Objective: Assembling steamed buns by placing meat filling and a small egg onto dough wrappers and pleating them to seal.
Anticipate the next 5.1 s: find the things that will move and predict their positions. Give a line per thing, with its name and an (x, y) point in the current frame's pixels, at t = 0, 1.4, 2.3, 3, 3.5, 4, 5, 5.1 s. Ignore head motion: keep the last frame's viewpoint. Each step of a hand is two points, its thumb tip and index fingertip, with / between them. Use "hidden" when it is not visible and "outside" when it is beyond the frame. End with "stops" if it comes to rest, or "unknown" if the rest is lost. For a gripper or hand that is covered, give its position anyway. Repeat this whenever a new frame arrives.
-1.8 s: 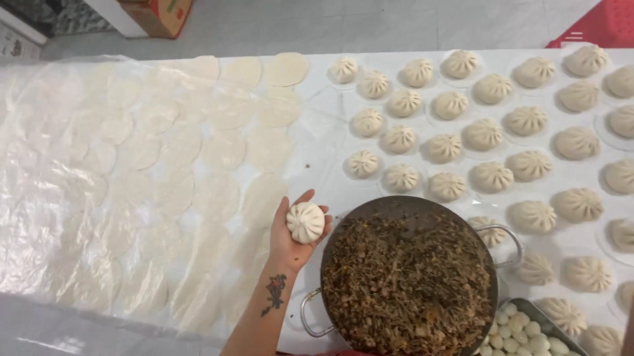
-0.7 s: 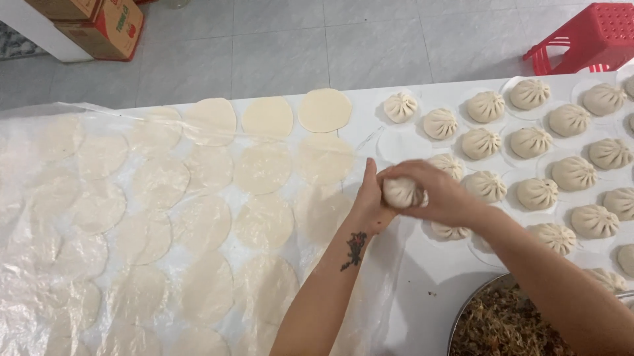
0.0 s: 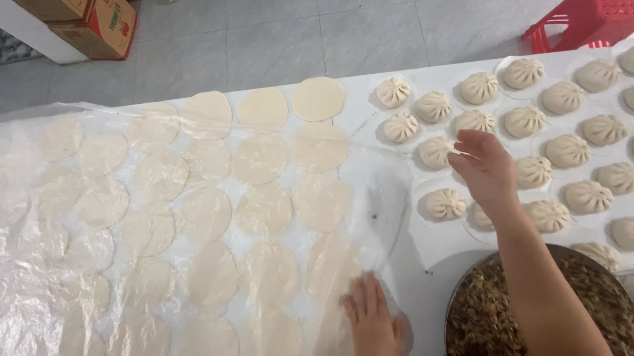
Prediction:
translucent plastic sheet: (188, 237) (121, 253) stops
round dough wrapper: hidden outside outside outside (490, 351) (552, 325) (576, 342) (558, 343)
metal spoon: hidden outside outside (630, 314) outside outside outside outside
left hand: (396, 317)/(373, 280) outside outside outside/(501, 345) (489, 328)/(505, 301) (535, 295)/(560, 278) (562, 311)/(586, 295) (550, 318)/(576, 302)
right hand: (450, 155)/(459, 137) outside outside outside/(626, 293) outside outside outside outside

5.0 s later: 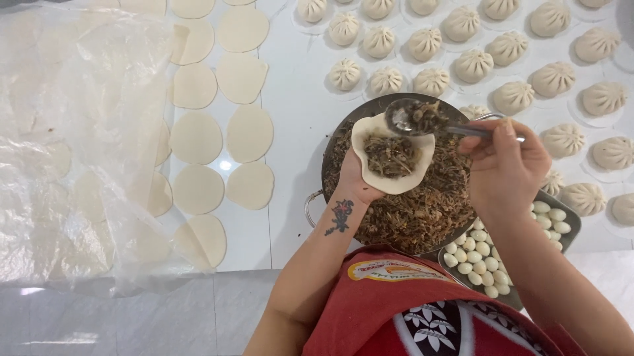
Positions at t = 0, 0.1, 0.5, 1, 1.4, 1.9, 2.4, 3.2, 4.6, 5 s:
round dough wrapper: (392, 154) (377, 154) (335, 161) (341, 148) (391, 151) (387, 158) (379, 161) (412, 175) (416, 186) (416, 188)
metal spoon: (446, 126) (462, 114) (418, 124) (444, 117) (444, 123) (470, 123) (451, 178) hidden hidden hidden
small peeled egg: hidden hidden hidden hidden hidden hidden hidden (528, 192) (417, 195) (416, 197)
left hand: (380, 126)/(403, 115) (369, 131)/(394, 121) (339, 137)/(364, 128) (351, 118)/(376, 112) (389, 124)/(414, 119) (387, 135)/(411, 130) (402, 151)/(426, 155) (414, 150)/(438, 150) (405, 152)/(438, 159) (387, 151)/(421, 160)
right hand: (504, 126)/(495, 127) (514, 116)/(506, 117) (438, 119)/(431, 119) (483, 104)/(474, 106) (492, 122)/(477, 120) (529, 118)/(521, 124) (447, 187)/(453, 167) (518, 195)/(532, 184) (438, 168)/(441, 160) (440, 169)/(442, 159)

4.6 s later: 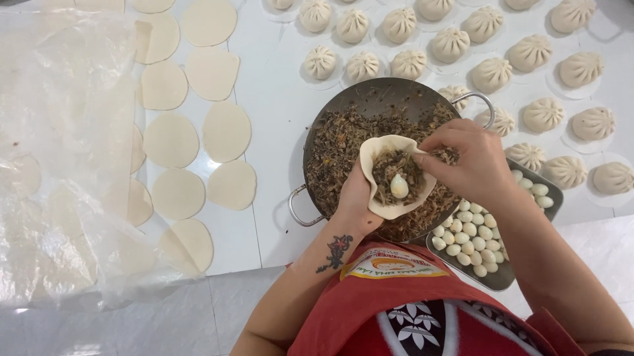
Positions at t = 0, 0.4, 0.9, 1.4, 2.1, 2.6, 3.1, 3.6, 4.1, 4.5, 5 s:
round dough wrapper: (397, 176) (398, 178) (399, 179) (397, 173) (383, 163) (388, 173) (378, 154) (382, 154) (384, 157) (384, 145) (388, 145)
small peeled egg: (399, 186) (399, 187) (396, 188) (393, 174) (377, 163) (384, 171) (372, 156) (375, 150) hidden hidden hidden
left hand: (383, 142)/(418, 146) (365, 142)/(402, 148) (388, 153)/(384, 154) (403, 171)/(395, 140) (386, 167)/(377, 128) (400, 173)/(397, 140) (383, 152)/(375, 121) (386, 153)/(380, 123) (383, 152)/(389, 123) (378, 142)/(381, 114) (381, 149)/(379, 118)
right hand: (418, 156)/(421, 147) (421, 156)/(422, 146) (413, 161)/(412, 147) (411, 158)/(413, 151) (418, 146)/(421, 139) (410, 157)/(407, 149) (403, 154)/(408, 146) (406, 148)/(409, 139) (402, 152)/(399, 148) (402, 149)/(401, 145) (406, 149)/(406, 137)

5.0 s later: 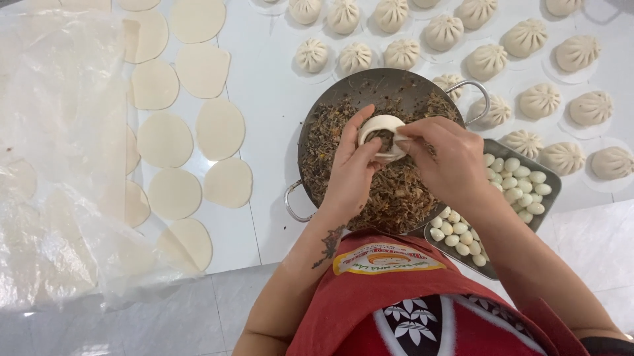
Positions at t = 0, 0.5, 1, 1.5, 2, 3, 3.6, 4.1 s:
round dough wrapper: (382, 138) (387, 145) (382, 141) (379, 136) (386, 134) (390, 157) (395, 172) (395, 186)
left hand: (376, 142)/(373, 110) (381, 145)/(392, 111) (373, 142)/(380, 113) (377, 139)/(371, 108) (385, 135)/(381, 101) (364, 125)/(400, 124) (380, 122)/(421, 151) (381, 129)/(423, 162)
right hand: (401, 142)/(401, 129) (401, 147)/(398, 147) (395, 149)/(389, 146) (394, 144)/(389, 135) (397, 146)/(393, 147) (406, 165)/(406, 155) (413, 175)/(413, 171) (416, 191)/(412, 180)

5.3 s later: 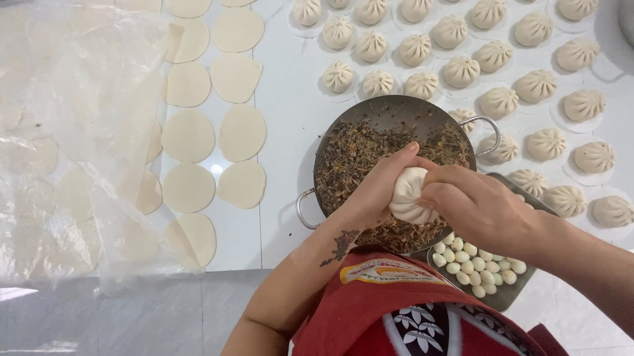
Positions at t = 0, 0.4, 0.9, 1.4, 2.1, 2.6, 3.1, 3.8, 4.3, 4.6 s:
round dough wrapper: (414, 195) (417, 197) (419, 194) (423, 198) (363, 187) (298, 169) (263, 177) (288, 78) (296, 57) (292, 54)
round white paper liner: hidden hidden hidden outside outside (516, 11) (288, 61) (290, 68) stops
left hand: (413, 142)/(442, 172) (420, 151)/(442, 177) (435, 151)/(451, 175) (441, 169)/(461, 182) (381, 142)/(406, 154) (279, 139)/(300, 134) (226, 144)/(247, 138) (217, 76)/(247, 83) (203, 178)/(219, 175) (210, 203)/(211, 203)
right hand: (428, 185)/(429, 202) (432, 203)/(433, 192) (452, 198)/(454, 191) (460, 190)/(468, 190) (626, 191)/(620, 188) (497, 46)/(492, 42) (293, 90)/(294, 83) (247, 82)/(252, 44) (259, 56)/(274, 37) (236, 158)/(253, 154)

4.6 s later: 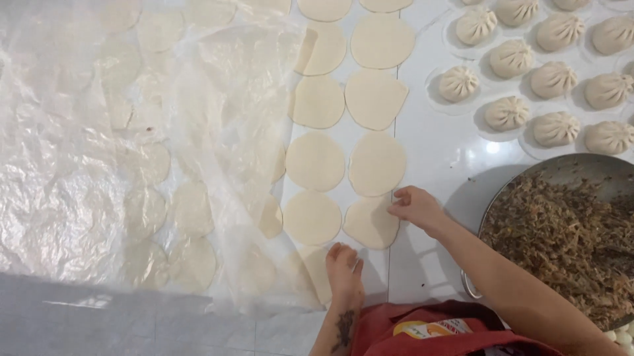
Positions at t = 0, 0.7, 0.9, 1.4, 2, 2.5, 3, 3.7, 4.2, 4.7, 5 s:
round dough wrapper with dark speck: (372, 222) (461, 250) (525, 277) (524, 295) (553, 281) (556, 268) (595, 233) (596, 224) (569, 225) (541, 220) (556, 214)
left hand: (350, 252)/(341, 245) (452, 261)/(446, 239) (478, 281)/(495, 269) (518, 277)/(546, 262) (552, 268)/(579, 254) (559, 253)/(584, 240) (605, 206)/(630, 194) (563, 189)/(606, 194) (545, 190)/(595, 191) (521, 195)/(560, 187) (532, 187)/(554, 166)
right hand: (388, 208)/(395, 198) (502, 216)/(487, 211) (569, 231)/(548, 226) outside outside outside outside outside outside outside outside

